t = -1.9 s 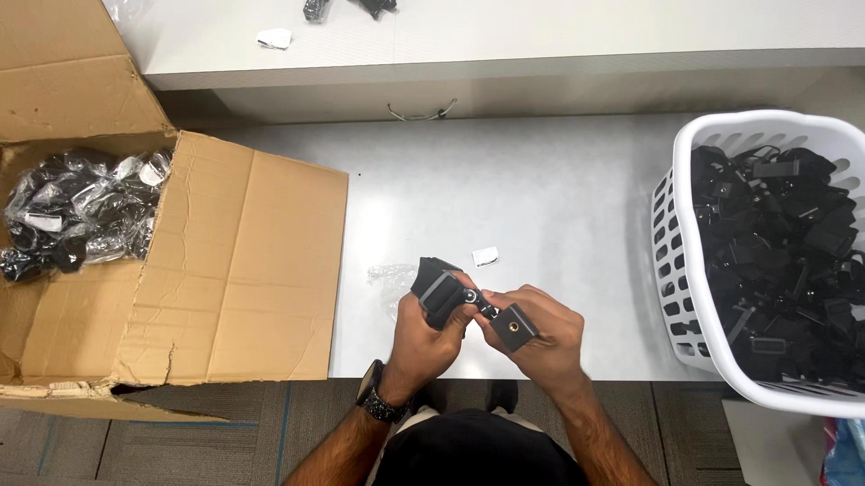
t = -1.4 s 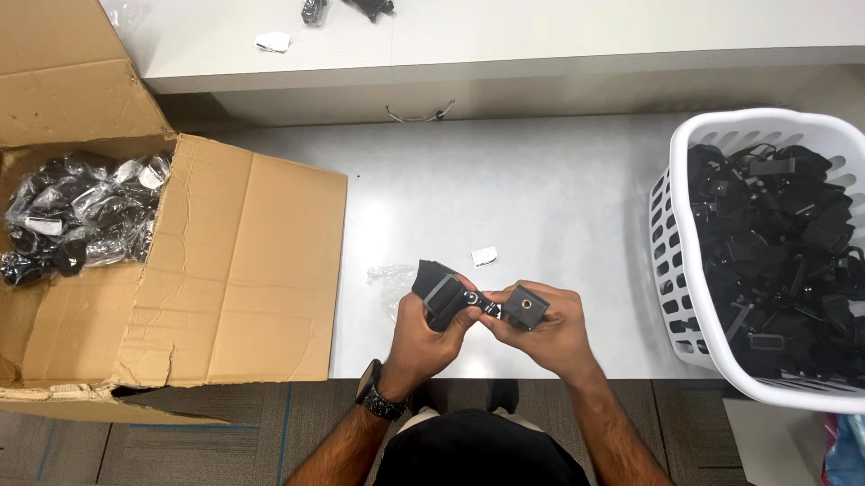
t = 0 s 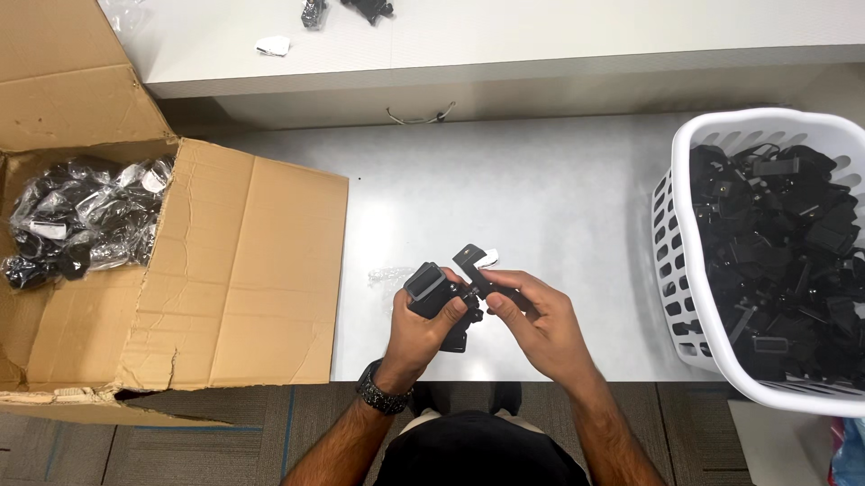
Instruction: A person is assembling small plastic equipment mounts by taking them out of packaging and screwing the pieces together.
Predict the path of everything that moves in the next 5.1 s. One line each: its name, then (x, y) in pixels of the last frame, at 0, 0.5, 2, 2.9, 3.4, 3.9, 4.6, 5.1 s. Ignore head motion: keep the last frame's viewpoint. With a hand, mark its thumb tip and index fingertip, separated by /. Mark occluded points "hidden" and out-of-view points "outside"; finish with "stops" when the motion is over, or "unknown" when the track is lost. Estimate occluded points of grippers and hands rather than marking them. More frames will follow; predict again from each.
black head strap mount: (435, 297) (434, 295) (436, 290) (453, 294) (416, 273) (442, 299) (431, 283) (440, 303)
black phone clamp: (489, 278) (489, 288) (494, 293) (517, 326) (468, 273) (497, 305) (494, 310) (484, 306)
left hand: (469, 299)/(464, 284) (470, 303)/(464, 287) (475, 302)/(468, 285) (498, 322)/(489, 302) (456, 283)/(451, 270) (482, 308)/(480, 295) (475, 309)/(464, 297) (470, 308)/(472, 292)
right hand: (493, 295)/(482, 272) (501, 332)/(487, 276) (504, 294)/(497, 277) (490, 280)/(491, 274) (493, 319)/(484, 290) (484, 313)/(479, 295) (473, 329)/(474, 317) (482, 327)/(470, 302)

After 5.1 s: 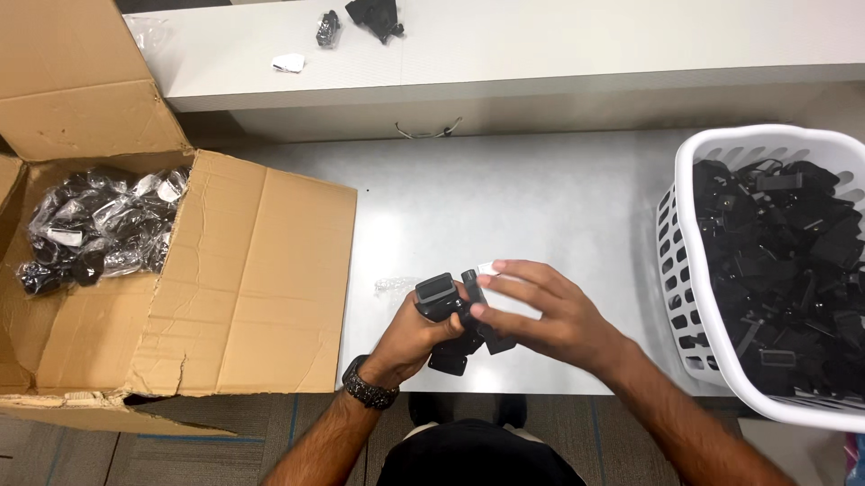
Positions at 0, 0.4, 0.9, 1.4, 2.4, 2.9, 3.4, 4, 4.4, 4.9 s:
black head strap mount: (443, 311) (442, 322) (419, 303) (422, 288) (434, 275) (440, 290) (481, 284) (479, 271) (557, 290) (592, 289)
black phone clamp: (487, 313) (488, 335) (481, 326) (483, 298) (493, 303) (493, 281) (556, 263) (599, 290) (674, 317) (687, 285)
left hand: (473, 315)/(475, 300) (473, 324)/(478, 310) (471, 333)/(456, 308) (478, 315)/(455, 304) (481, 307)/(468, 283) (470, 270)/(466, 266) (432, 342)/(462, 309) (431, 277)/(431, 260) (525, 308)/(515, 290) (564, 301)/(578, 272)
right hand: (484, 334)/(472, 308) (472, 351)/(462, 325) (456, 358)/(450, 309) (463, 309)/(467, 318) (497, 254)/(478, 331) (478, 318)/(476, 254) (567, 260)/(527, 249) (616, 295)/(581, 268) (690, 328)/(659, 302) (713, 285)/(669, 269)

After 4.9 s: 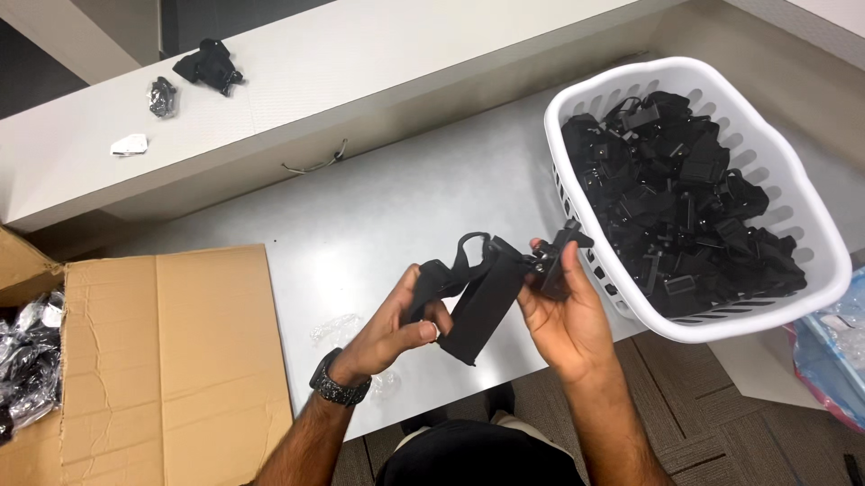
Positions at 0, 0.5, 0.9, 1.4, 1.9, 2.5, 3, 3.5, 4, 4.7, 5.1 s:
black head strap mount: (470, 293) (514, 282) (637, 283) (658, 142) (601, 136) hidden hidden hidden hidden hidden hidden
black phone clamp: (560, 257) (576, 261) (653, 272) hidden hidden hidden hidden hidden hidden hidden hidden
clear plastic wrapper: (354, 351) (354, 351) (354, 351) (354, 351) (354, 351) (354, 351) (354, 351) (354, 351) (340, 346) (348, 357) (337, 370)
small white paper label: (420, 278) (420, 278) (420, 278) (420, 278) (420, 278) (420, 278) (420, 278) (420, 278) (429, 285) (335, 301) hidden
left hand: (432, 324)/(451, 282) (483, 276)/(489, 259) (632, 325)/(629, 280) (572, 300)/(540, 254) (482, 319)/(454, 282) (459, 318)/(428, 283) (344, 338)/(327, 310) (265, 391)/(248, 369) (365, 364)/(358, 351) (355, 368)/(354, 358) (321, 376)/(325, 365)
right hand: (578, 251)/(541, 245) (572, 279)/(562, 252) (622, 303)/(635, 265) (641, 154)/(648, 127) (572, 153)/(587, 125) (590, 169)/(590, 151) (495, 228)/(493, 209) (399, 283)/(391, 265) (435, 299)/(434, 284) (336, 326)/(339, 304) (338, 356)/(341, 352)

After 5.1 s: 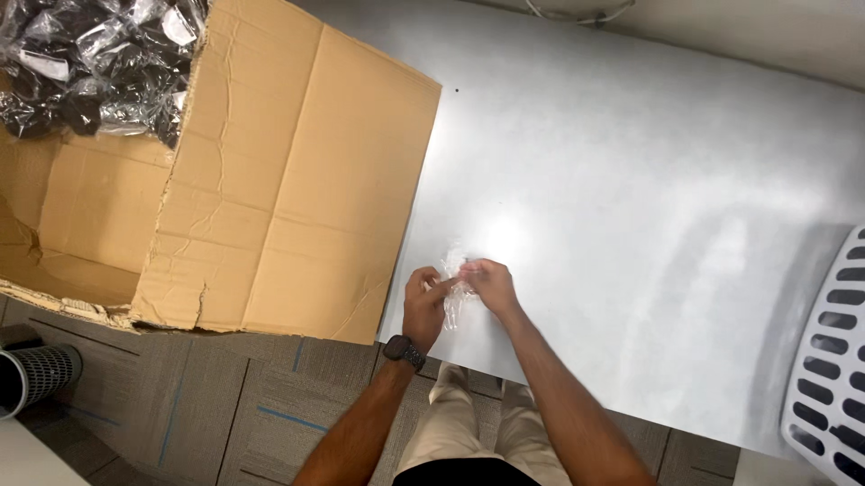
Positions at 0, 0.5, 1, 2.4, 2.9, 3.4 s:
clear plastic wrapper: (456, 286) (534, 339) (628, 425) outside outside outside
left hand: (444, 290)/(457, 284) (503, 328)/(507, 341) (640, 449)/(641, 439) outside outside outside
right hand: (463, 273)/(466, 269) (543, 341)/(547, 333) (645, 418)/(652, 414) outside outside outside

